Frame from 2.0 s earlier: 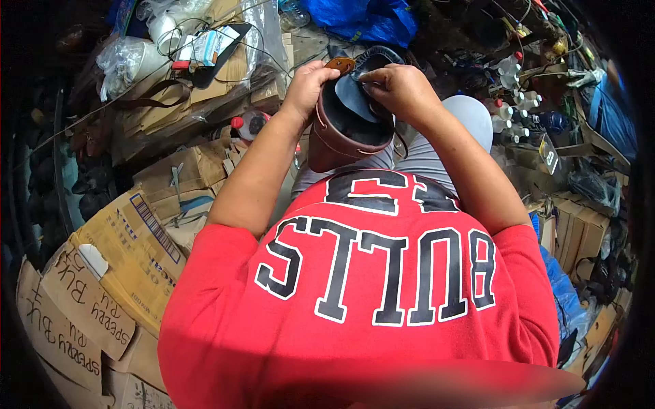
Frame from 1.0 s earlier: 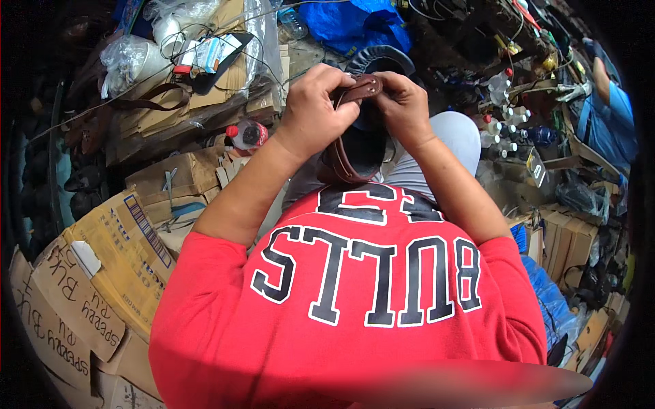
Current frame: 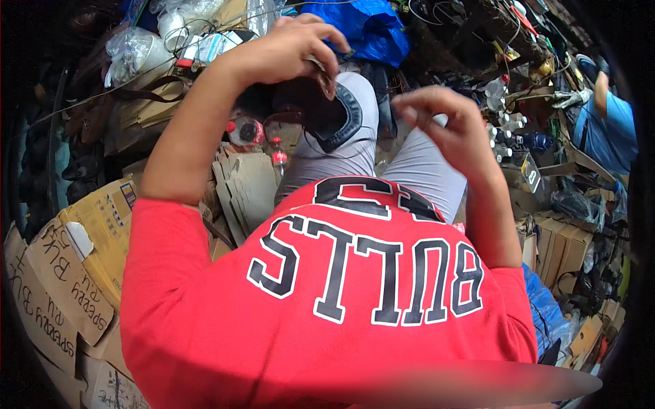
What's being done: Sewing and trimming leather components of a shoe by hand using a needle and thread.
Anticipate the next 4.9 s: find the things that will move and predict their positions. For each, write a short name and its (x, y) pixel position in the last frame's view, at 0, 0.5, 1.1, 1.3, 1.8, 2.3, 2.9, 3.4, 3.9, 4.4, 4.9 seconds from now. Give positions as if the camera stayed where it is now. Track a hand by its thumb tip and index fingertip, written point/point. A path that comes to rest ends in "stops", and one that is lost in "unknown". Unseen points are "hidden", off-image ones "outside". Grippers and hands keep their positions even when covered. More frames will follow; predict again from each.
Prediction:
brown and navy leather shoe upper: (319, 107) (332, 89) (325, 91) (326, 90) (309, 97) (326, 92) (318, 83) (317, 61) (333, 92) stops
sewing needle with long black thread: hidden (358, 106) (433, 135) (413, 78) (445, 129) (411, 144) (380, 82) (441, 152) (423, 150) (451, 135) (429, 162)
left hand: (312, 70)/(330, 75) (348, 104)/(364, 87) (344, 100)/(342, 84) (335, 96)/(333, 90) (316, 95)/(322, 92) (336, 76)/(328, 84) (331, 49)/(323, 58) (331, 51)/(329, 54) (333, 94)/(339, 66) (336, 104)/(330, 96) (338, 105)/(328, 99)
right hand: (405, 119)/(398, 107) (361, 112)/(359, 107) (434, 142)/(436, 137) (437, 82)/(427, 80) (588, 200)/(585, 195) (456, 132)/(456, 117) (445, 50)/(425, 76) (470, 244)/(470, 242) (449, 165)/(454, 161) (540, 169)/(540, 165) (437, 122)/(425, 105)

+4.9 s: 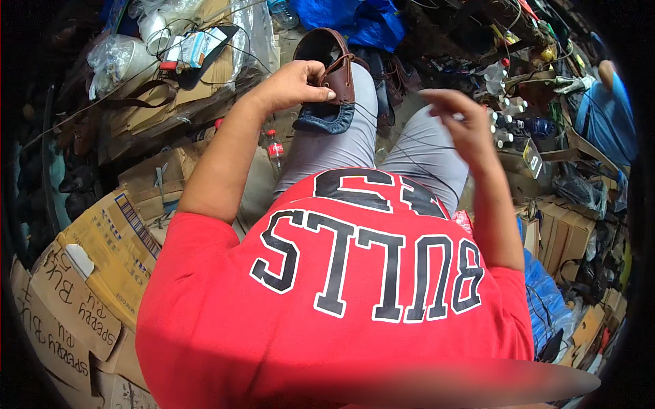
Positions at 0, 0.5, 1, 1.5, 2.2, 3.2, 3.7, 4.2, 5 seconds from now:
brown and navy leather shoe upper: (327, 82) (326, 80) (329, 86) (340, 89) (347, 89) (338, 87) (329, 78) (335, 80) (328, 80)
sewing needle with long black thread: (430, 153) (353, 95) (367, 99) (380, 97) (384, 98) (370, 92) (323, 81) (270, 74) (279, 71)
left hand: (332, 96)/(321, 90) (331, 96)/(320, 91) (336, 94)/(353, 87) (355, 95)/(369, 87) (359, 96)/(374, 90) (355, 92)/(363, 88) (332, 96)/(333, 89) (248, 90)/(247, 91) (226, 33)/(231, 9)
right hand: (438, 111)/(425, 94) (370, 104)/(361, 95) (372, 106)/(365, 100) (382, 100)/(374, 96) (388, 99)/(381, 95) (374, 96)/(376, 96) (336, 112)/(338, 63) (353, 107)/(348, 65) (355, 106)/(344, 67)

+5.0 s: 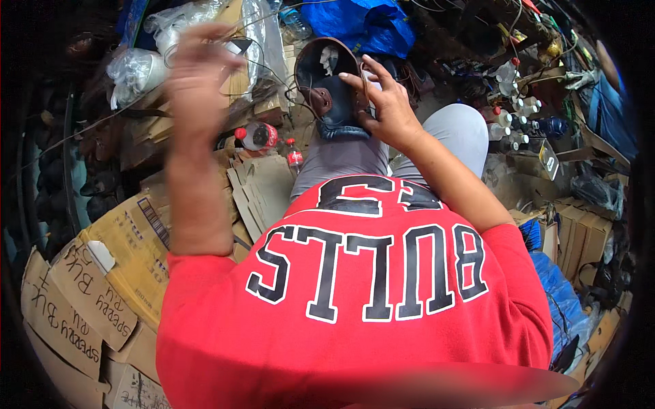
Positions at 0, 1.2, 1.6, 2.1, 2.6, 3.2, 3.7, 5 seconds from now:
sewing needle with long black thread: (281, 87) (360, 99) (358, 98) (356, 97) (350, 99) (359, 96) (369, 86) (344, 100)
left hand: (227, 54)/(230, 30) (343, 103)/(349, 97) unknown
right hand: (362, 114)/(347, 77) (382, 93)/(372, 75) (383, 93)/(372, 76) (367, 108)/(361, 81) (359, 113)/(356, 82) (362, 104)/(358, 92) (379, 84)/(378, 87) (362, 106)/(353, 98)

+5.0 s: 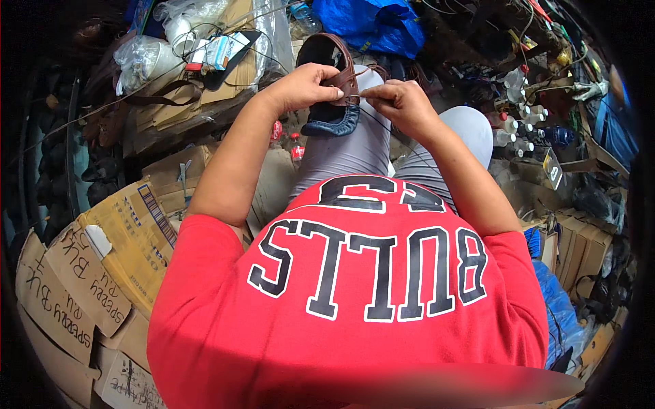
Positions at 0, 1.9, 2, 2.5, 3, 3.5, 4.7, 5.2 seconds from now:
brown and navy leather shoe upper: hidden (357, 97) (358, 97) (353, 81) (341, 84) (341, 87) (346, 90) (339, 87)
sewing needle with long black thread: (355, 95) (395, 100) (395, 100) (373, 105) (334, 99) (335, 98) (152, 91) (362, 124)
right hand: (372, 102)/(364, 94) (401, 103)/(397, 100) (401, 103)/(398, 101) (370, 106)/(373, 95) (346, 114)/(345, 73) (351, 117)/(347, 74) (360, 116)/(355, 75) (363, 138)/(368, 125)

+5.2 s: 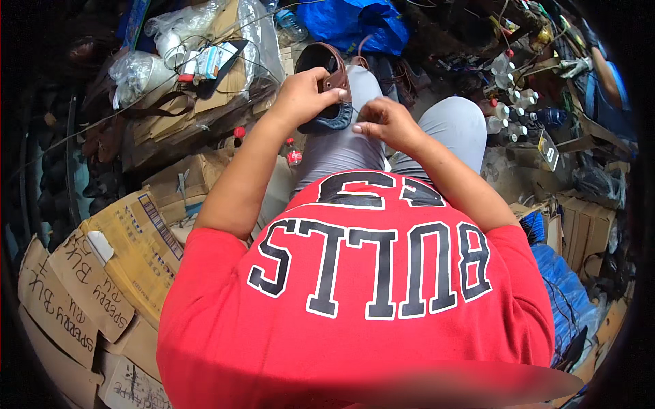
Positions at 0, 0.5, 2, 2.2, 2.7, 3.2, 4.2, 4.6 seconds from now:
brown and navy leather shoe upper: (327, 87) (345, 80) (342, 80) (343, 81) (346, 80) (346, 80) (411, 136) (411, 136)
sewing needle with long black thread: (353, 121) (453, 102) (369, 96) (372, 97) (371, 97) (365, 90) (423, 91) (507, 147)
left hand: (340, 93)/(329, 85) (358, 84)/(349, 80) (353, 88)/(349, 84) (346, 89)/(357, 83) (344, 96)/(367, 87) (364, 94)/(369, 85) (418, 84)/(422, 79) (373, 128)/(367, 112)
right hand: (355, 134)/(360, 122) (522, 115)/(521, 114) (380, 102)/(379, 99) (382, 104)/(379, 99) (374, 100)/(373, 97) (370, 105)/(379, 69) (434, 118)/(433, 88) (599, 148)/(596, 128)

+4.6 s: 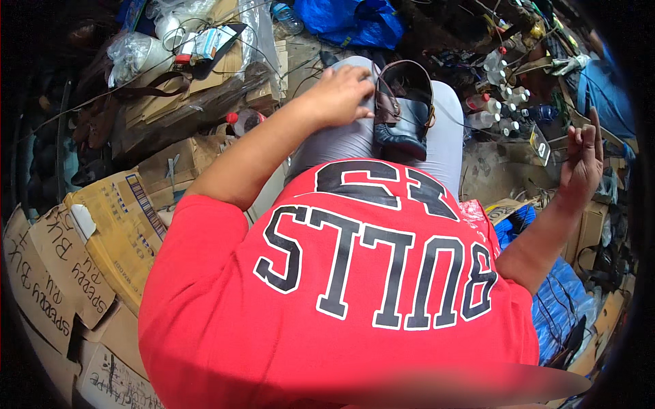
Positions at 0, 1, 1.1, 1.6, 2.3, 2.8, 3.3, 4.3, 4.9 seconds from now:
sewing needle with long black thread: (501, 133) (461, 110) (461, 109) (454, 136) (453, 126) (459, 127) (454, 119) (358, 108) (457, 155)
left hand: (369, 111)/(364, 96) (450, 99)/(458, 95) (430, 94)/(439, 88) (193, 61)/(189, 41) (385, 104)/(361, 105) (401, 166)/(398, 158) (449, 45)/(444, 34) (335, 43)/(298, 38) (380, 66)/(391, 51)
right hand: (591, 132)/(587, 114) (481, 120)/(480, 110) (479, 124)/(481, 115) (506, 187)/(505, 175) (460, 129)/(465, 146) (496, 142)/(482, 139) (474, 132)/(447, 125) (456, 154)/(456, 170) (493, 187)/(474, 184)

